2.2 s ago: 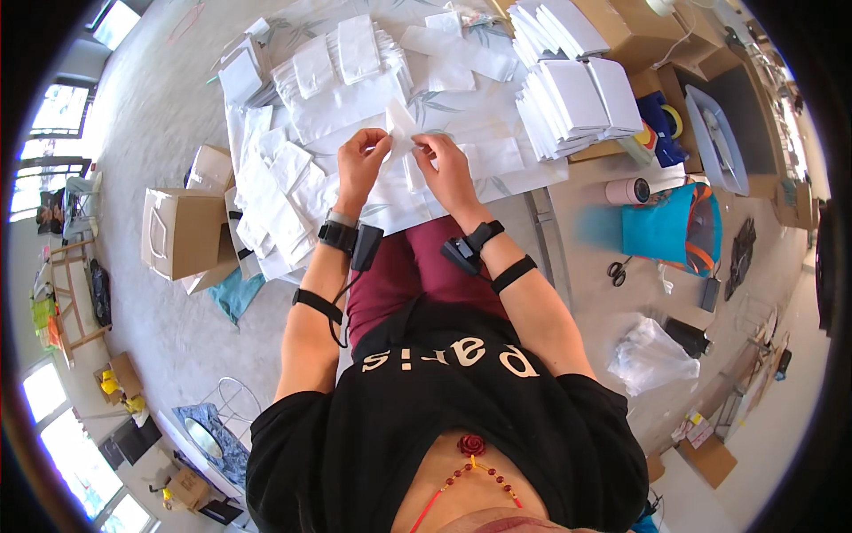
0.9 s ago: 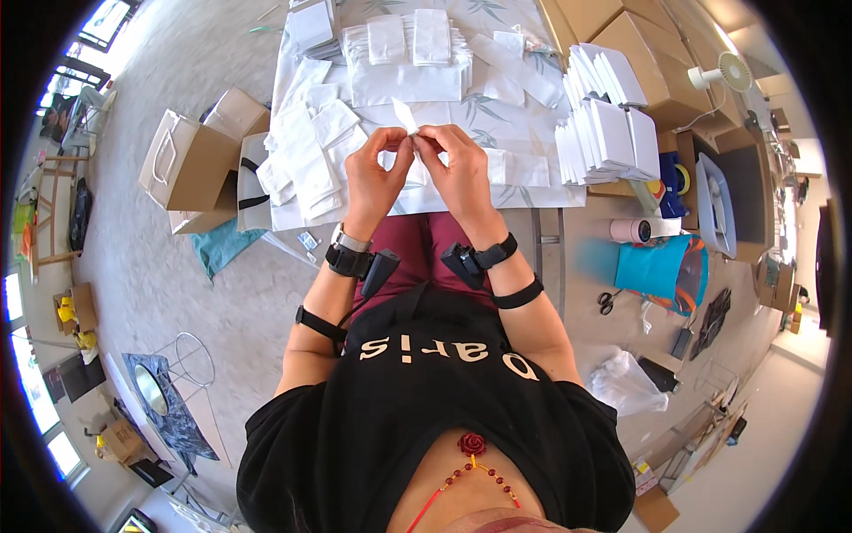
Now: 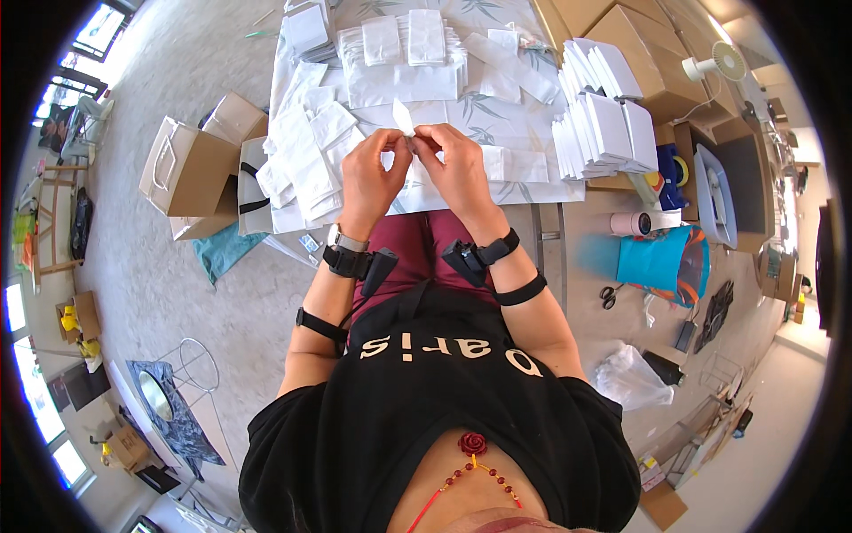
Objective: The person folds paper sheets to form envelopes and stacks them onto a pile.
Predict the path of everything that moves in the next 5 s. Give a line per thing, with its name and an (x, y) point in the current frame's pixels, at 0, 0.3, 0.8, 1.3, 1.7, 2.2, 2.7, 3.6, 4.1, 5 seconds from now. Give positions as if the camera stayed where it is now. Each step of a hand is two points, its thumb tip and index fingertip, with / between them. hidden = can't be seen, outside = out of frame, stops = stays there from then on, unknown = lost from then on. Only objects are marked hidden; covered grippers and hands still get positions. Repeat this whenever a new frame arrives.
long white paper strip: (403, 120) (407, 121) (404, 129) (421, 128) (420, 145) (437, 145) (448, 145) (452, 144) stops
left hand: (405, 144)/(401, 139) (409, 145)/(405, 142) (392, 138)/(387, 134) (355, 118)/(360, 115) (301, 156)/(305, 154) (400, 178)/(393, 152) (410, 180)/(409, 159) (398, 160)/(393, 142) (385, 157)/(383, 152) (402, 151)/(404, 135)
right hand: (417, 143)/(418, 133) (419, 143)/(421, 133) (431, 137)/(434, 131) (479, 149)/(475, 146) (483, 173)/(481, 172) (487, 166)/(485, 178) (491, 174)/(487, 182) (491, 173)/(487, 182) (489, 173)/(486, 183) (532, 175)/(539, 182)

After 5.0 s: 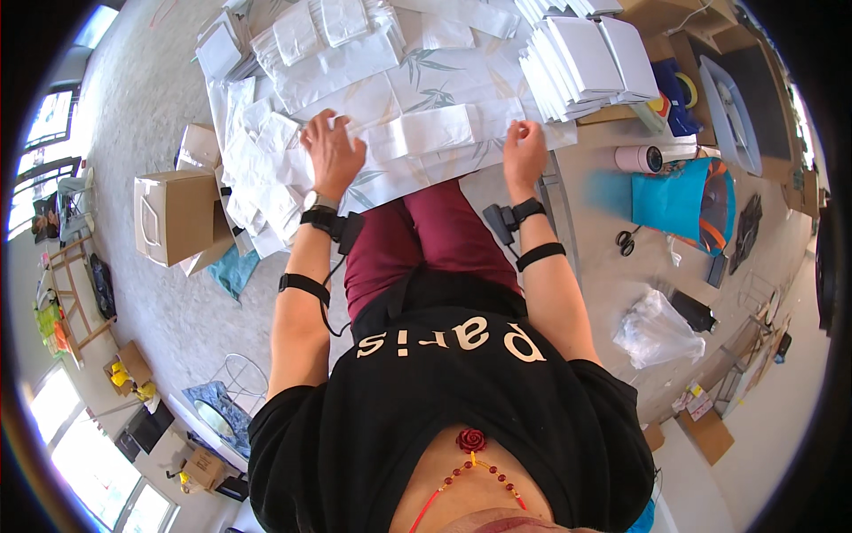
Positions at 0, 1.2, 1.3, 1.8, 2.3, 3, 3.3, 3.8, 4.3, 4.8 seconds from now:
long white paper strip: (382, 140) (367, 149) stops
long white paper strip: hidden hidden hidden hidden hidden hidden hidden hidden (257, 183) (277, 172)
stack of folded white paper strips: hidden (467, 122) (468, 120) (443, 125) (439, 129) stops
left hand: (355, 140)/(351, 123) (468, 137)/(464, 112) (468, 137)/(465, 111) (434, 114)/(439, 112) (416, 125)/(410, 129) (414, 126)/(408, 127) (411, 132)/(402, 117) (451, 172)/(434, 130) (273, 174)/(249, 179) (271, 152)/(265, 155)
right hand: (509, 125)/(520, 129) (509, 108)/(519, 101) (496, 110)/(507, 99) (450, 123)/(455, 111) (465, 126)/(467, 119) (463, 127)/(460, 112) (463, 134)/(461, 112) (462, 142)/(461, 108) (426, 139)/(417, 119) (388, 141)/(390, 117)

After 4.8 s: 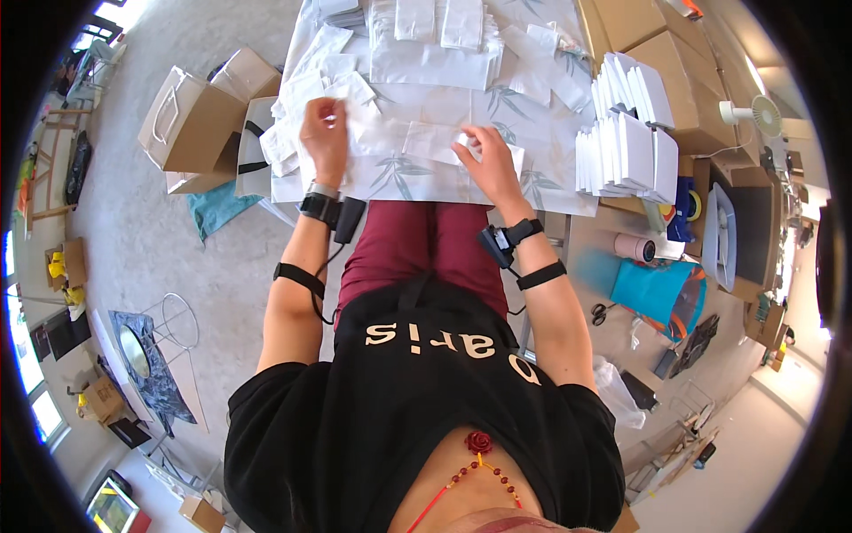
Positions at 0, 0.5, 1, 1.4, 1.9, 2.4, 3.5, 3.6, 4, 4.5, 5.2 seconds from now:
long white paper strip: (423, 140) (423, 140) (423, 140) (423, 140) (423, 140) (423, 140) (452, 138) (461, 140) (474, 142) (491, 155) (494, 157)
long white paper strip: (349, 123) (464, 117) (513, 146) (525, 160) (532, 161) (605, 172) stops
left hand: (346, 103)/(338, 102) (465, 157)/(427, 104) (439, 158)/(437, 141) (440, 160)/(443, 150) (441, 159)/(444, 150) (441, 159)/(444, 151) (459, 150)/(454, 145) (466, 152)/(462, 147) (479, 160)/(468, 149) (488, 168)/(480, 147) (489, 189)/(487, 149)
right hand: (456, 148)/(466, 130) (498, 110)/(497, 108) (568, 152)/(563, 151) (570, 170)/(562, 173) (561, 175)/(556, 182) (496, 162)/(501, 148) (461, 166)/(467, 141) (461, 165)/(467, 141) (471, 161)/(480, 136) (510, 164)/(521, 151) (511, 160)/(521, 146)

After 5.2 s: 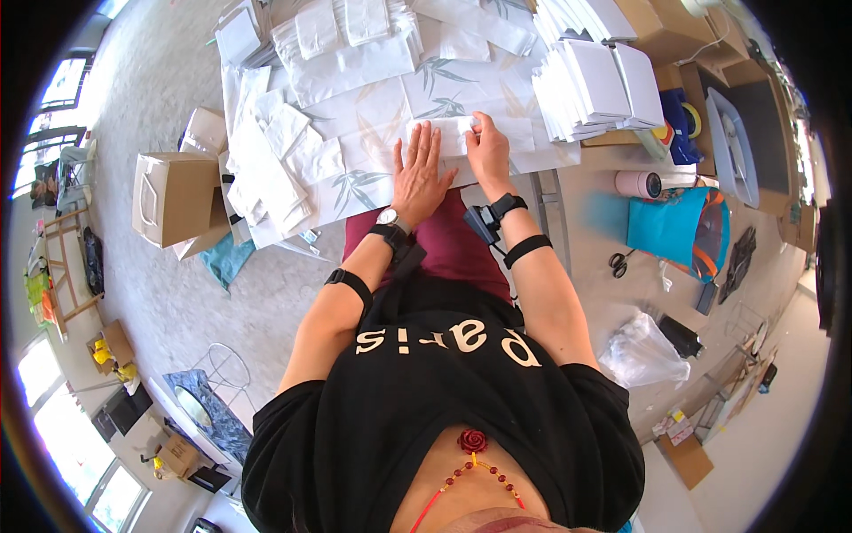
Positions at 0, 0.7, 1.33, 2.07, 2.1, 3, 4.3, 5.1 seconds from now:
long white paper strip: (510, 135) (503, 133) (495, 133) (489, 131) (488, 128) (460, 131) hidden hidden
left hand: (453, 170)/(436, 131) (465, 152)/(460, 122) (470, 147)/(470, 117) (428, 124)/(430, 137) (427, 128)/(427, 138) (426, 135)/(418, 130) (430, 142)/(423, 114) (425, 143)/(418, 134)
right hand: (469, 131)/(474, 113) (521, 144)/(537, 137) (523, 138)/(528, 137) (434, 153)/(443, 132) (434, 156)/(444, 134) (473, 141)/(471, 124) (461, 136)/(460, 113) (451, 140)/(453, 123)

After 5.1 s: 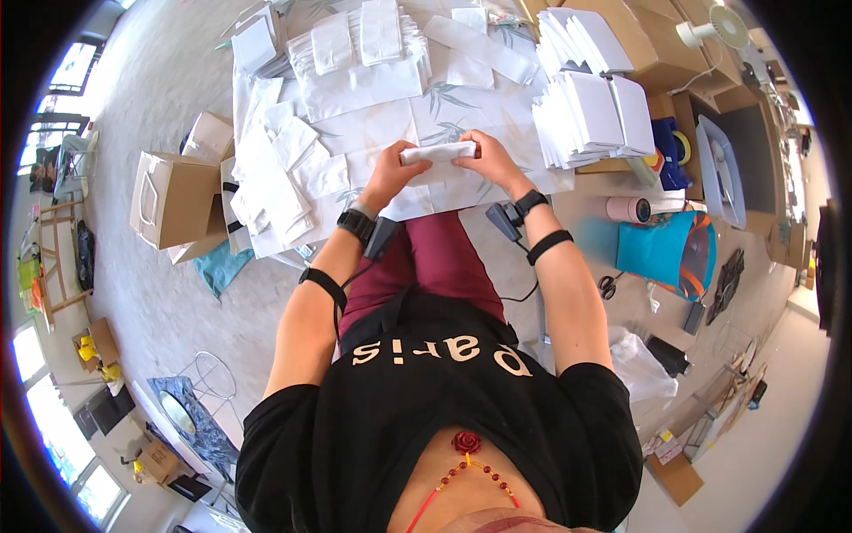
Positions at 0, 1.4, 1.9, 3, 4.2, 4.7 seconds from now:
stack of folded white paper strips: (437, 152) (423, 149) (420, 153) (420, 154) (433, 159) (488, 171)
left hand: (429, 165)/(423, 155) (403, 158)/(405, 144) (398, 162)/(400, 146) (395, 163)/(397, 144) (407, 158)/(409, 157) (580, 155)/(578, 77)
right hand: (454, 163)/(456, 147) (445, 157)/(443, 140) (441, 164)/(439, 141) (443, 160)/(445, 142) (455, 165)/(453, 156) (483, 173)/(481, 166)

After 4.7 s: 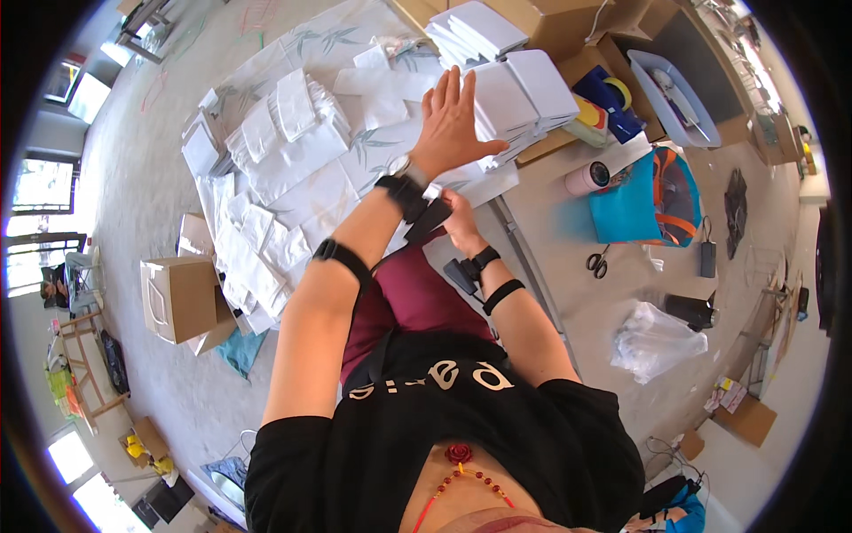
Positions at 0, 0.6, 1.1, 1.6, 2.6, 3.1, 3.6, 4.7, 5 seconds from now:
stack of folded white paper strips: (433, 196) (422, 205) (428, 193) (432, 196) (409, 218) (410, 219) (407, 220) (399, 226) (391, 226)
white card envelope with brown flap: (503, 97) (499, 86) (363, 166) (354, 218) stops
left hand: (502, 147)/(468, 73) (499, 116)/(479, 70) (328, 162)/(325, 157) (372, 229)/(370, 204) (383, 236)/(385, 198) (381, 226)/(384, 200) (382, 226)/(378, 196) (371, 241)/(370, 183) (370, 241)/(368, 179)
right hand: (431, 199)/(427, 193) (426, 199)/(422, 192) (449, 201)/(449, 194) (457, 208)/(456, 200) (434, 227)/(437, 217) (436, 228)/(438, 217) (434, 230)/(435, 218) (426, 236)/(421, 224) (417, 248)/(407, 234)

